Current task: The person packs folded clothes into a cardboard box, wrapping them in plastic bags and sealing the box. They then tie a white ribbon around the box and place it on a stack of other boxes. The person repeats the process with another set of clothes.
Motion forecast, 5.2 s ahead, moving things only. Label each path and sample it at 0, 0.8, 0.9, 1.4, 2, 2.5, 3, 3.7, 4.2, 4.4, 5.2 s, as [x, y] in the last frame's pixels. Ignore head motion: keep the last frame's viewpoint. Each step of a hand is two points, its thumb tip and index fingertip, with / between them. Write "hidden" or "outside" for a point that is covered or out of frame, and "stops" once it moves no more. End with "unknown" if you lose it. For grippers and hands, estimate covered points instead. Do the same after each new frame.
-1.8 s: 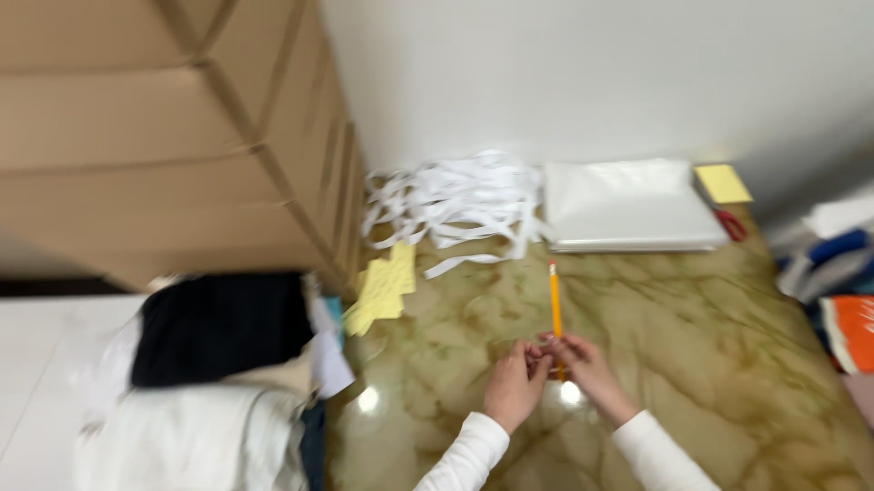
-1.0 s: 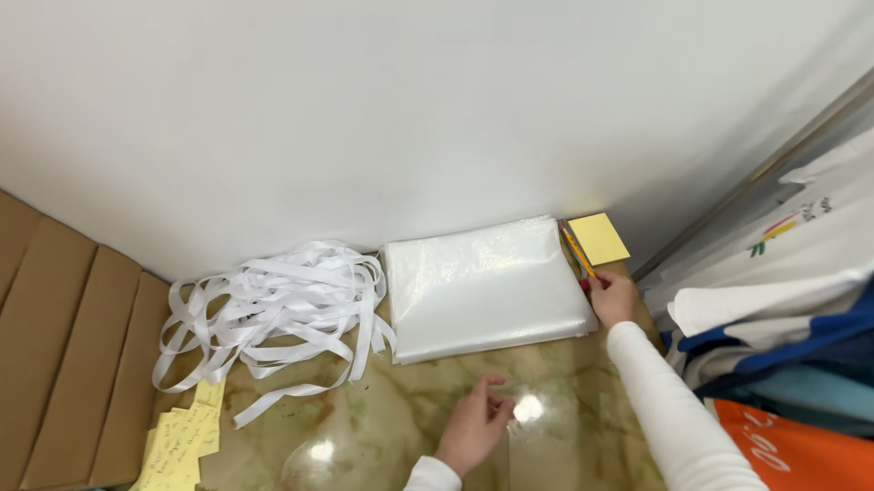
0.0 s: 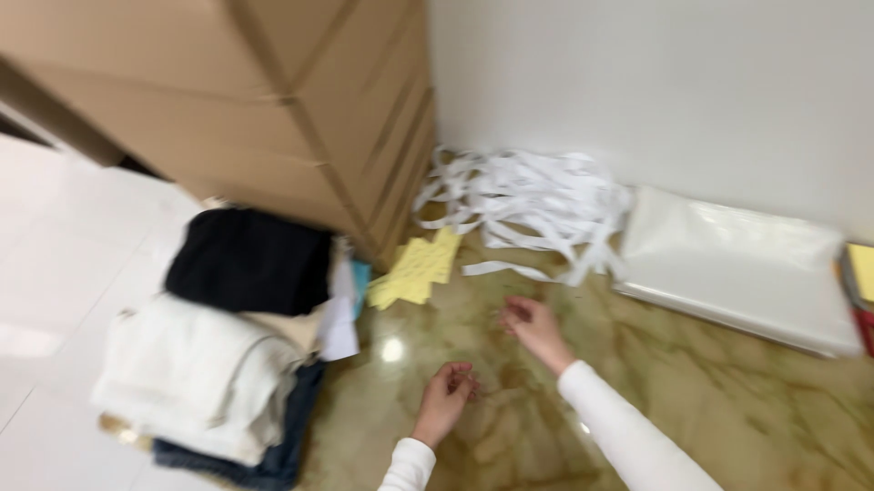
bunch of yellow handwritten paper labels: [415, 269] [430, 269] [429, 287] [437, 341] [435, 378] [406, 407] [387, 411] [442, 374] [412, 391] [423, 392] [500, 425]
left hand: [469, 377]/[470, 365] [413, 414]/[414, 403] [411, 403]/[412, 393] [424, 381]/[396, 361] [425, 395]/[412, 392] [398, 413]/[387, 400] [376, 418]/[368, 408] [429, 378]/[413, 368] [403, 394]/[390, 385] [406, 395]/[394, 386] [490, 424]/[489, 402]
right hand: [505, 311]/[505, 298] [423, 290]/[427, 266] [430, 308]/[428, 286] [442, 327]/[469, 301] [435, 393]/[461, 380] [447, 339]/[467, 325] [448, 338]/[459, 340] [462, 389]/[481, 378] [482, 383]/[519, 366] [485, 391]/[504, 377] [506, 447]/[536, 424]

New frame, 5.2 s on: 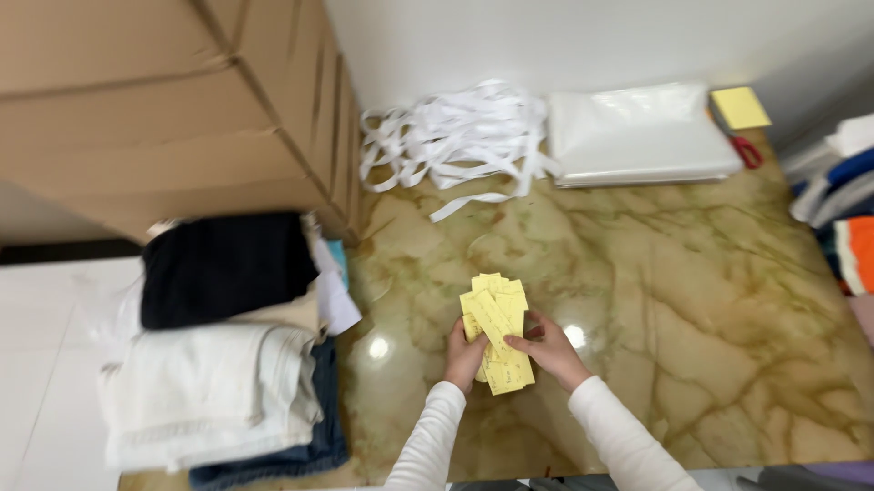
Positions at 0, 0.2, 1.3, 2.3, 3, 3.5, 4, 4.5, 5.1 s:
bunch of yellow handwritten paper labels: [497, 330] [548, 320] [748, 207] [733, 200] stops
folded white jeans: [212, 393] [212, 393] [212, 393] [212, 393] [212, 393] [212, 393] [225, 366] [192, 425] outside
left hand: [490, 329]/[482, 315] [537, 324]/[533, 310] [616, 314]/[611, 310] [541, 288]/[540, 282] [276, 386]/[283, 366] [169, 416]/[176, 402] [148, 387]/[140, 395] [74, 440]/[95, 422] [337, 480]/[356, 434]
right hand: [510, 337]/[525, 311] [557, 334]/[553, 327] [752, 215]/[776, 208] [687, 210]/[693, 199] [429, 306]/[417, 302] [304, 323]/[308, 307] [258, 368]/[298, 302] [280, 375]/[298, 362] outside

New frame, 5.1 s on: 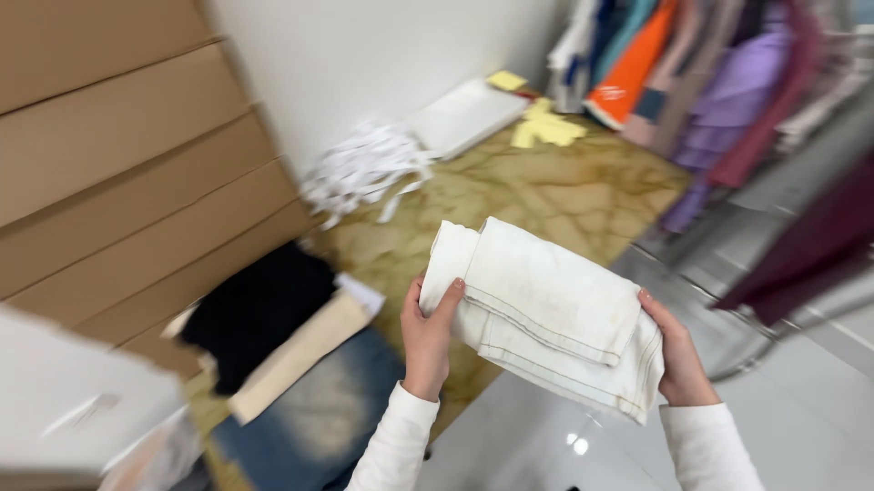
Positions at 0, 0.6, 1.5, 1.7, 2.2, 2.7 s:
folded white jeans: [544, 314] [846, 287] [832, 220] [839, 210] [849, 219] [815, 216]
left hand: [458, 283]/[447, 270] [805, 263]/[779, 261] [819, 178]/[792, 180] [757, 146]/[754, 156] [833, 190]/[819, 214] [823, 249]/[858, 213]
right hand: [645, 295]/[619, 293] outside/[825, 326] [828, 246]/[852, 223] outside outside [851, 218]/[818, 223]

